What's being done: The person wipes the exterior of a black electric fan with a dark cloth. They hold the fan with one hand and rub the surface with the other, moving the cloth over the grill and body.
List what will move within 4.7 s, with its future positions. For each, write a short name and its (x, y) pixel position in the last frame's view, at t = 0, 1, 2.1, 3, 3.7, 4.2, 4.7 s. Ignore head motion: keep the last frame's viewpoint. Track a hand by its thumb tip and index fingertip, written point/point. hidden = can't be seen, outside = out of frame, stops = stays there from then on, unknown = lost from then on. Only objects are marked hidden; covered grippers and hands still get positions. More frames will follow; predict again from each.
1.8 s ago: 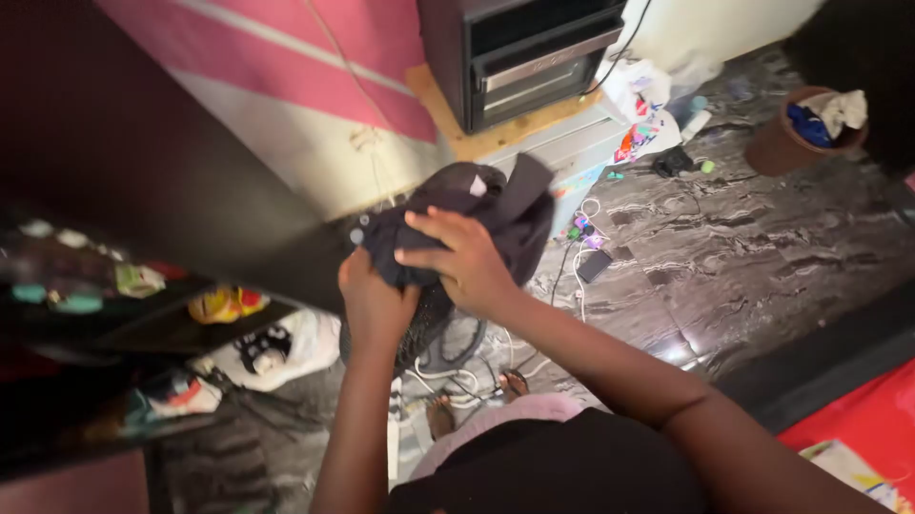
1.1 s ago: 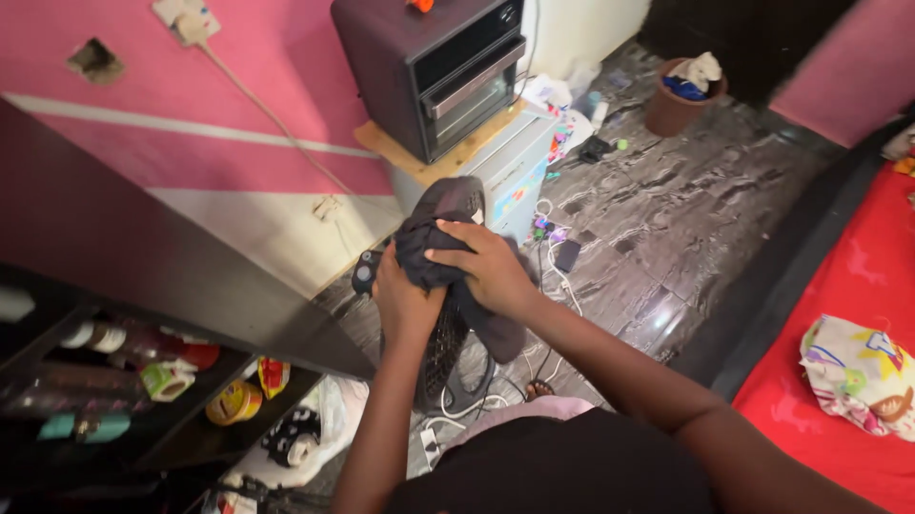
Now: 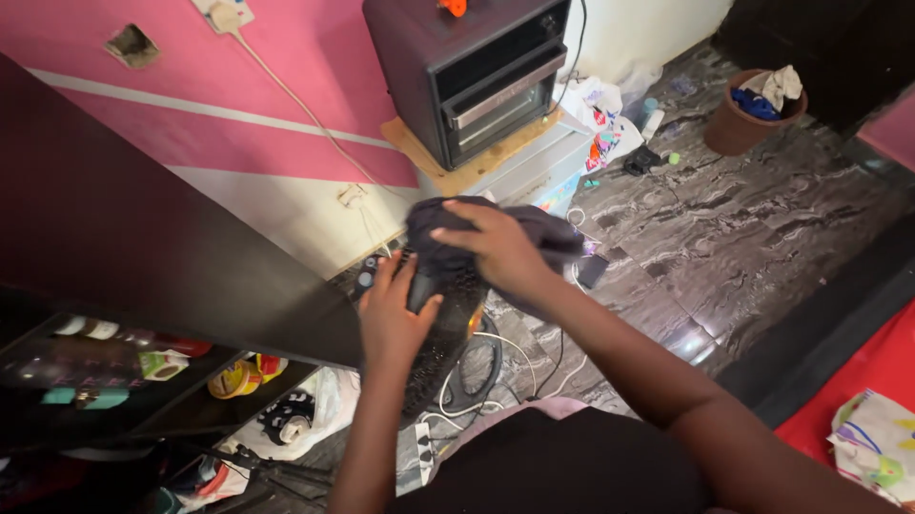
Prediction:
dark cloth: (483, 240) (492, 230) (483, 226) (485, 248) (496, 289) (487, 260) (476, 311)
black electric fan: (436, 307) (438, 310) (417, 298) (421, 288) (430, 281) stops
left hand: (440, 302)/(416, 258) (436, 295)/(386, 263) (430, 290)/(364, 247) (421, 278)/(385, 253) stops
right hand: (477, 241)/(437, 234) (449, 225)/(421, 241) (485, 195)/(450, 188) (491, 245)/(479, 204) (483, 304)/(457, 271) (486, 268)/(459, 234) (476, 325)/(450, 294)

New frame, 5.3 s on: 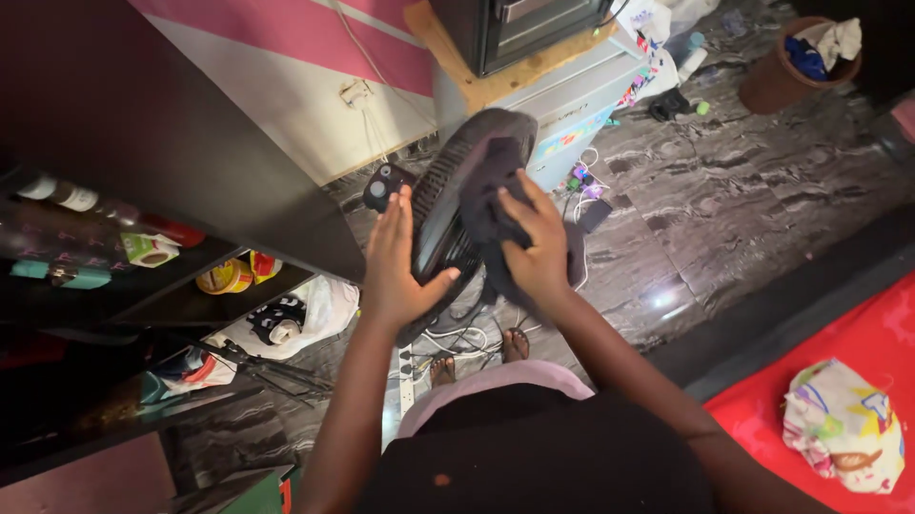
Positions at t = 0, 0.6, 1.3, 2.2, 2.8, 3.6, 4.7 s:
dark cloth: (503, 221) (499, 244) (489, 221) (480, 249) (490, 233) (457, 266) (471, 254)
black electric fan: (452, 217) (456, 204) (449, 201) (470, 188) (462, 187) (465, 192) (460, 185)
left hand: (460, 270)/(407, 196) (450, 286)/(416, 229) (442, 278)/(415, 225) (445, 274)/(428, 229) (448, 272)/(430, 229) (440, 279)/(400, 214) (454, 271)/(427, 221)
right hand: (506, 241)/(496, 192) (511, 240)/(489, 195) (474, 191)/(433, 171) (454, 270)/(419, 255) (453, 256)/(422, 247) (460, 273)/(424, 263) (478, 245)/(444, 208)

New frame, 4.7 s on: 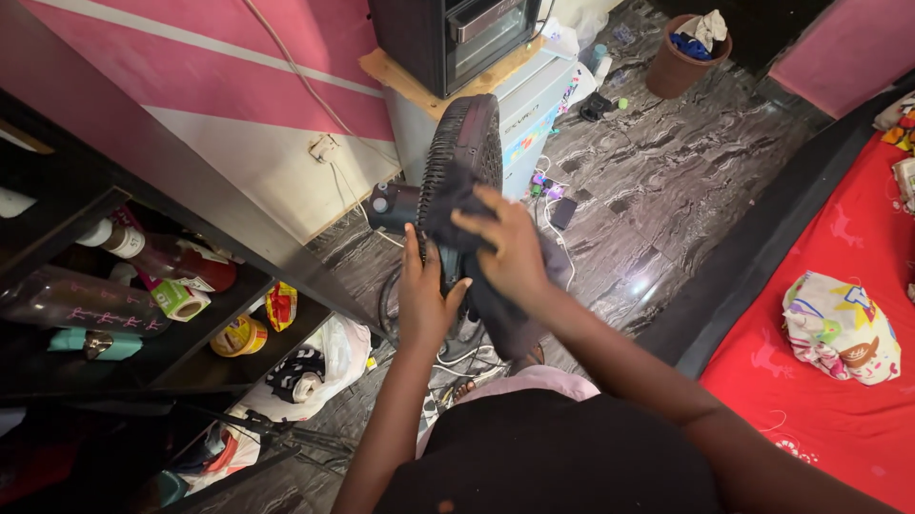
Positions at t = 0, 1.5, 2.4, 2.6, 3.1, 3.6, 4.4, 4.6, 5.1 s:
dark cloth: (483, 254) (467, 343) (543, 278) (532, 249) (508, 234) (531, 242) (531, 188) (538, 172) (519, 159)
black electric fan: (455, 200) (484, 211) (496, 204) (494, 207) (482, 212) (472, 203) (487, 213) stops
left hand: (467, 280)/(432, 239) (481, 231)/(461, 185) (483, 221)/(470, 179) (480, 221)/(462, 183) (470, 229)/(450, 190) (471, 228)/(457, 183) (477, 223)/(455, 185) stops
right hand: (486, 247)/(451, 217) (495, 359)/(464, 347) (545, 275)/(536, 236) (513, 259)/(487, 235) (504, 244)/(466, 225) (519, 227)/(494, 194) (524, 197)/(494, 184) (542, 139)/(515, 118) (521, 134)/(499, 108)

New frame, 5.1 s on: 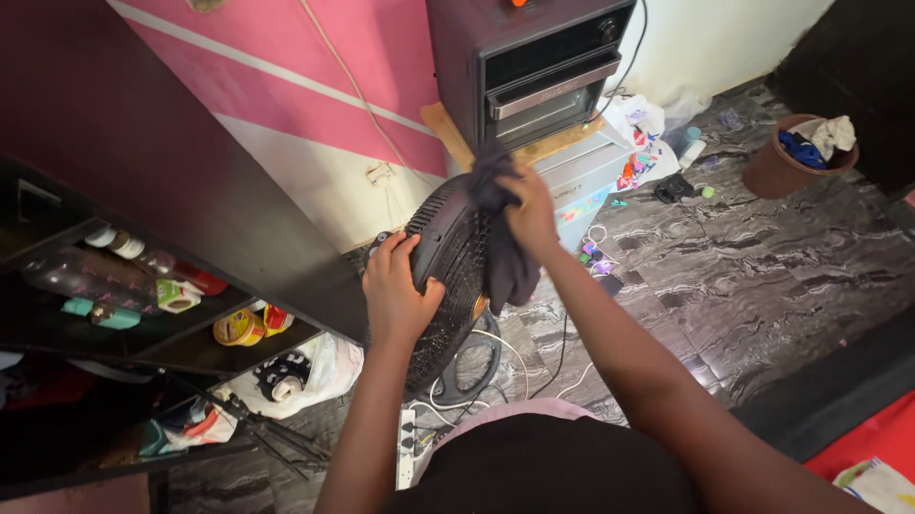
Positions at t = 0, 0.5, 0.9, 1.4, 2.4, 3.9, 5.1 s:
dark cloth: (505, 228) (488, 265) (497, 280) (493, 305) (461, 328) (483, 260) (498, 221)
left hand: (432, 281)/(417, 239) (433, 273)/(419, 239) (440, 260)/(422, 234) (437, 257)/(426, 233) (429, 250)/(439, 220) (442, 264)/(442, 235) (443, 262)/(419, 227)
right hand: (513, 205)/(493, 177) (475, 280)/(448, 257) (487, 278)/(475, 246) (493, 294)/(486, 255) (457, 330)/(458, 295) (474, 274)/(455, 231) (500, 207)/(470, 190)

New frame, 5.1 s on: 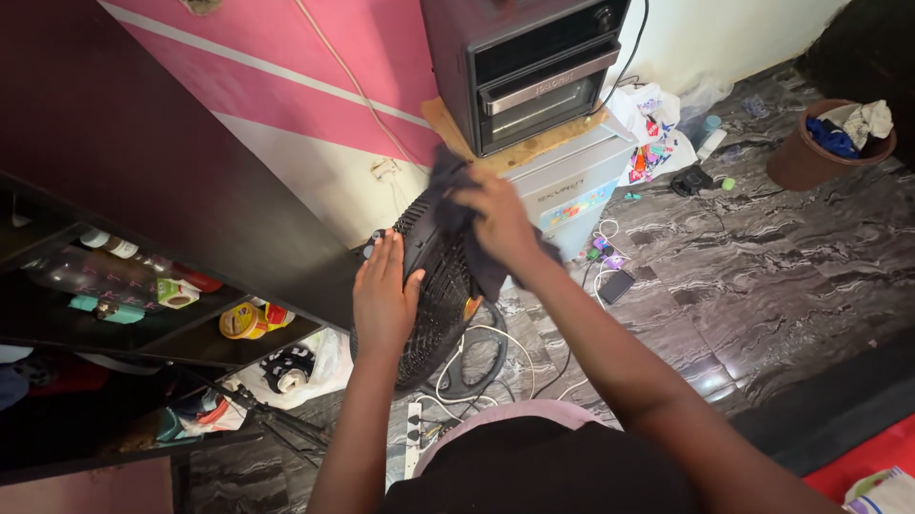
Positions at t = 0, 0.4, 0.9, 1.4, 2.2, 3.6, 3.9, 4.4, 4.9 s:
dark cloth: (479, 228) (489, 258) (494, 271) (498, 279) (491, 336) (485, 236) (470, 235) (477, 237) (484, 233)
black electric fan: (432, 286) (436, 280) (440, 269) (434, 269) (437, 264) (420, 272) stops
right hand: (481, 214)/(449, 198) (459, 276)/(426, 253) (494, 272)/(483, 238) (496, 249)/(489, 215) (447, 362)/(432, 333) (485, 196)/(463, 184) (438, 237)/(409, 235) (471, 203)/(443, 196) (478, 186)/(456, 177)

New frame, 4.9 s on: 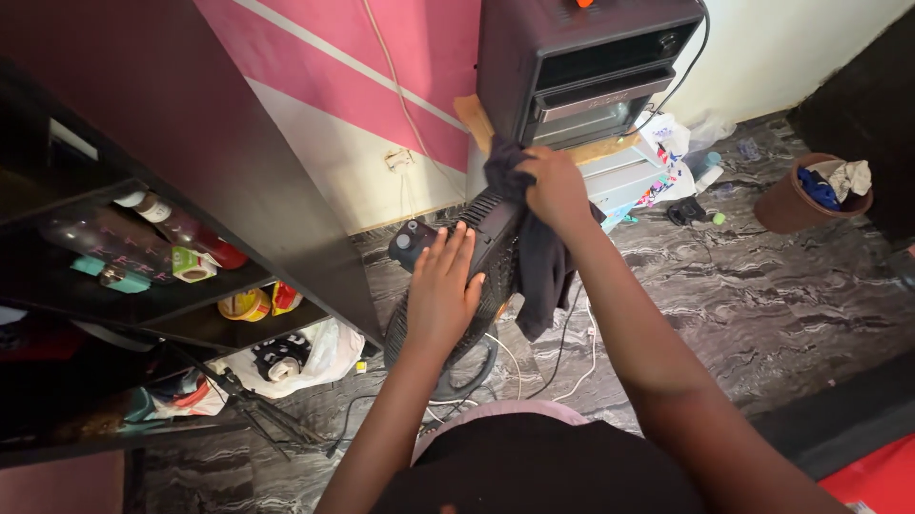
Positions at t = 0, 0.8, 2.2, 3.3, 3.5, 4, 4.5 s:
dark cloth: (533, 236) (530, 232) (543, 276) (548, 258) (525, 266) (545, 236) (548, 257)
black electric fan: (475, 274) (477, 279) (495, 259) (492, 264) stops
right hand: (535, 187)/(513, 174) (517, 221)/(487, 215) (553, 253)/(556, 222) (552, 257)/(559, 225) (515, 300)/(505, 269) (523, 263)/(504, 236) (555, 227)/(557, 198)

